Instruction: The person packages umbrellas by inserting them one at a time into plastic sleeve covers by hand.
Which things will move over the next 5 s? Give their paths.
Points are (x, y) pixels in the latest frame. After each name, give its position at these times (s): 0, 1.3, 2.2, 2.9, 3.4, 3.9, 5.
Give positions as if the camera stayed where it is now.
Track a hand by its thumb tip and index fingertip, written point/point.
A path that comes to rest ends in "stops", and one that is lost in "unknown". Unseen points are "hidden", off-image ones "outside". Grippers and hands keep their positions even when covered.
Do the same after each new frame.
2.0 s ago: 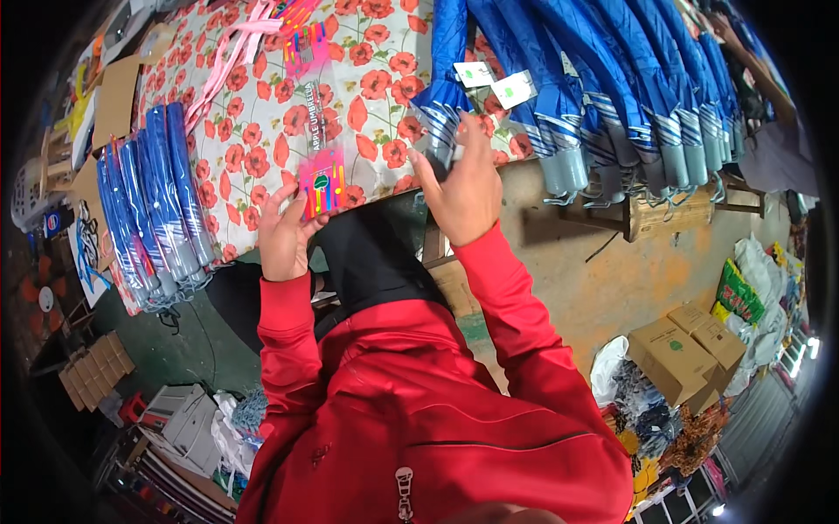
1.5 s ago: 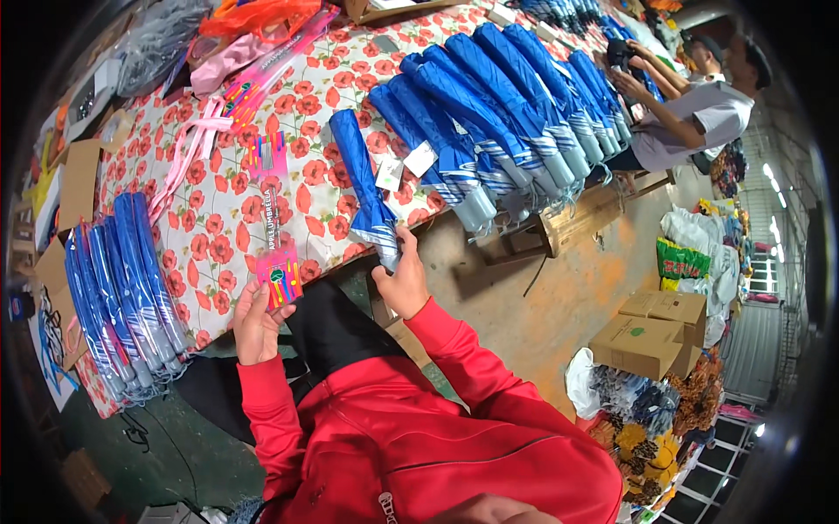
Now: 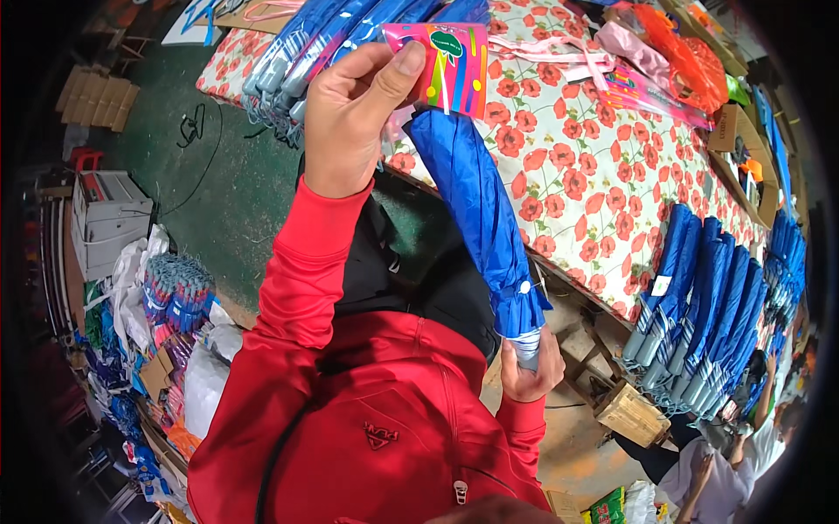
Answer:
blue folded umbrella: (488, 229) (431, 229) (451, 275) (457, 240) (461, 213) (415, 227) (409, 250)
clear and pink plastic sleeve: (439, 72) (383, 71) (397, 115) (380, 66) (392, 69) (322, 95) (380, 133)
left hand: (414, 56)/(424, 62) (376, 109)/(375, 85) (344, 120)/(382, 87) (347, 83)/(372, 67) (381, 109)/(403, 108) (360, 154)/(354, 130) (410, 174)/(423, 169)
right hand: (506, 342)/(537, 322) (454, 338)/(478, 313) (458, 340)/(442, 352) (454, 300)/(448, 294) (452, 273)/(473, 259) (421, 292)/(439, 269) (453, 252)/(438, 245)

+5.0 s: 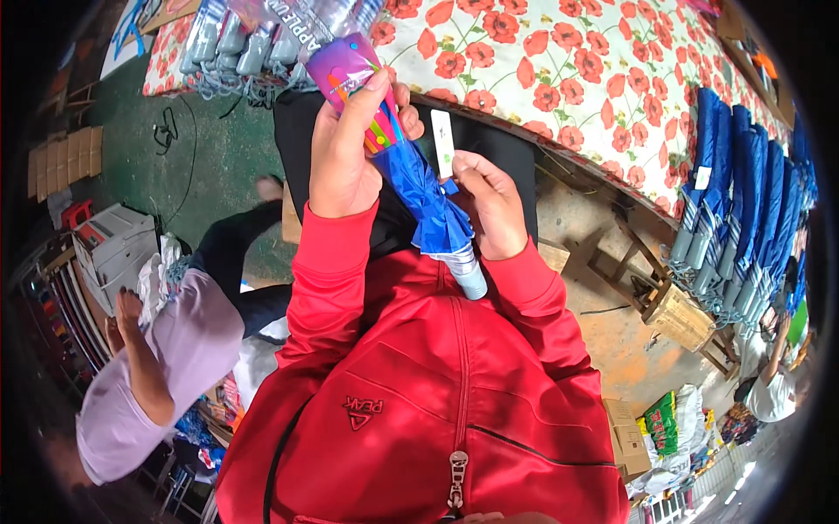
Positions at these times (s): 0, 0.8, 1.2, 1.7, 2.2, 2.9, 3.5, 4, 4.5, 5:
blue folded umbrella: (406, 177) (401, 144) (405, 167) (416, 134) (355, 119) (315, 122) (336, 97) (325, 103) outside outside
clear and pink plastic sleeve: (328, 55) (342, 47) (339, 64) (376, 76) (271, 70) (223, 91) (286, 74) (316, 96) outside outside
left hand: (378, 88)/(395, 79) (385, 91)/(405, 81) (400, 114)/(418, 101) (443, 156)/(438, 138) (348, 110)/(348, 97) (299, 113)/(284, 104) (385, 156)/(372, 116) (403, 152)/(396, 124) (315, 31)/(250, 3) (446, 147)/(450, 128)
right hand: (461, 167)/(441, 164) (426, 196)/(434, 164) (435, 201)/(431, 184) (441, 190)/(452, 181) (434, 225)/(446, 211) (409, 203)/(419, 192) (429, 216)/(445, 198) (439, 241)/(440, 225) (424, 235)/(428, 223) (438, 218)/(454, 210)

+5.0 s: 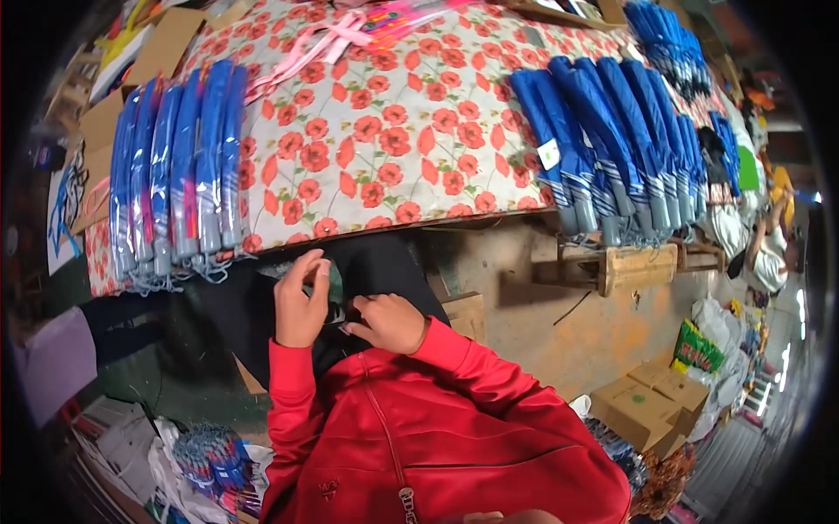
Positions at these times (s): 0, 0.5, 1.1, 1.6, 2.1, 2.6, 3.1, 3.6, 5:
stack of pink plastic sleeves: (413, 16) (413, 16) (413, 16) (398, 10) (441, 81) (448, 216) (443, 289) (322, 286) (161, 335)
left hand: (325, 270)/(322, 254) (352, 247)/(353, 230) (359, 193)/(356, 185) (360, 195)/(355, 184) (355, 195)/(351, 184) (412, 265)/(410, 238) (374, 331)/(377, 328) (303, 317)/(309, 310) (154, 378)/(147, 360)
right hand: (354, 324)/(365, 312) (408, 221)/(395, 216) (457, 8)/(464, 10) (457, 5)/(463, 11) (516, 92)/(508, 98) (471, 229)/(459, 215) (534, 206)/(519, 192) (529, 313)/(537, 300) (459, 71)/(478, 59)

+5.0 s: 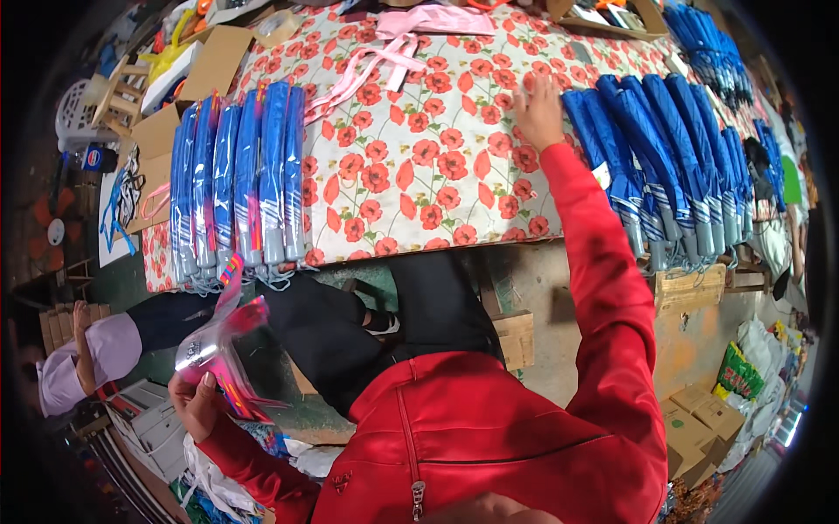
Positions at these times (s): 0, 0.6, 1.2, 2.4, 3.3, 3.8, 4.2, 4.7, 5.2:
stack of pink plastic sleeves: (216, 347) (240, 343) (262, 307) (429, 98) (422, 104) stops
clear and pink plastic sleeve: hidden hidden hidden (453, 93) (375, 221) (395, 238) (364, 252) (341, 262) (244, 310)
blue folded umbrella: (599, 164) (599, 164) (599, 164) (599, 164) (599, 164) (599, 164) (609, 164) (607, 125) (397, 175)
left hand: (208, 385)/(202, 369) (239, 383)/(233, 370) (259, 325)/(255, 308) (422, 117)/(404, 113) (365, 245)/(369, 241) (412, 277)/(415, 272) (373, 278)/(378, 273) (349, 284)/(358, 270) (213, 342)/(198, 321)
right hand: (492, 90)/(508, 77) (364, 300)/(347, 281) (381, 319)/(385, 320) (393, 309)/(384, 311) (544, 256)/(547, 235) (632, 231)/(649, 216) (642, 204)/(635, 201) (579, 225)/(568, 193) (437, 290)/(449, 266)

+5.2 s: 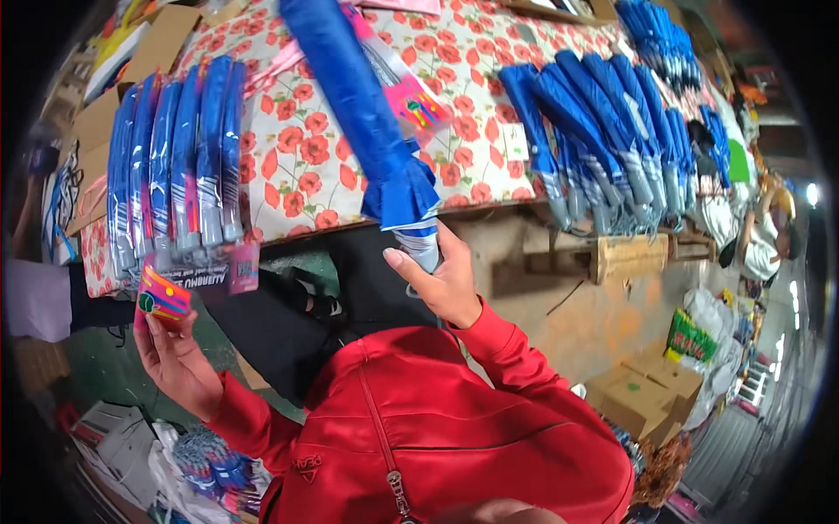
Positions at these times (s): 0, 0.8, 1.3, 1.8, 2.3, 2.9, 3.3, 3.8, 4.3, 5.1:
clear and pink plastic sleeve: (194, 282) (161, 254) (169, 242) (172, 245) (180, 237) (177, 229) (165, 250) (174, 241) (170, 275) (195, 269)
blue folded umbrella: (370, 131) (321, 265) (320, 270) (316, 270) (325, 268) (298, 281) (269, 297) (241, 277) (283, 322) (276, 305)
left hand: (161, 318)/(146, 296) (135, 266)/(145, 252) (153, 267)/(163, 251) (149, 269)/(162, 248) (193, 252)/(187, 233) (196, 261)/(186, 225) (199, 281)/(194, 236) (215, 286)/(215, 258) (210, 293)/(216, 264) (242, 278)/(253, 260)
right hand: (400, 256)/(412, 232) (439, 310)/(437, 281) (441, 303)/(441, 275) (430, 302)/(426, 275) (427, 308)/(426, 280) (398, 337)/(393, 320) (378, 344)/(369, 345) (339, 323)/(343, 305) (326, 299)/(340, 325) (317, 319)/(308, 290)

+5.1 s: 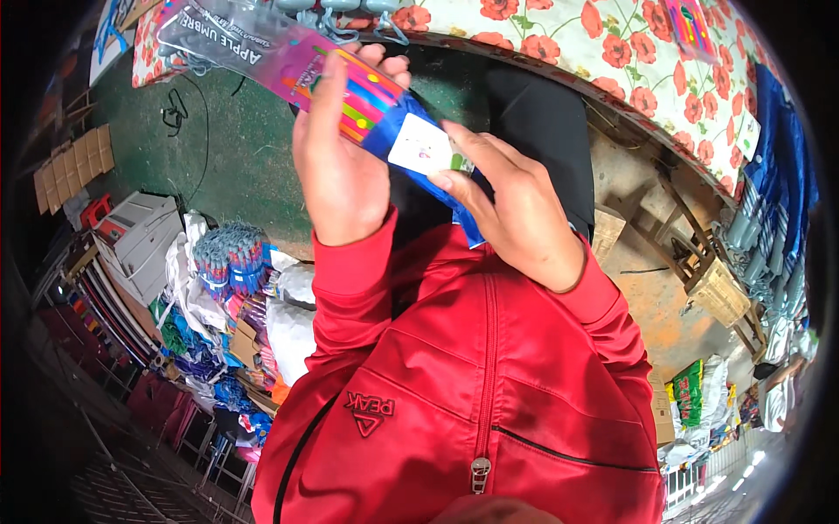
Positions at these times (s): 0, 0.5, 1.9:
clear and pink plastic sleeve: (262, 50) (294, 72) outside
blue folded umbrella: (393, 131) (379, 124) outside
left hand: (345, 74)/(371, 54) (398, 115)/(407, 91) (352, 61)/(289, 22)
right hand: (447, 171)/(447, 124) (440, 174)/(447, 146) (413, 186)/(424, 169)

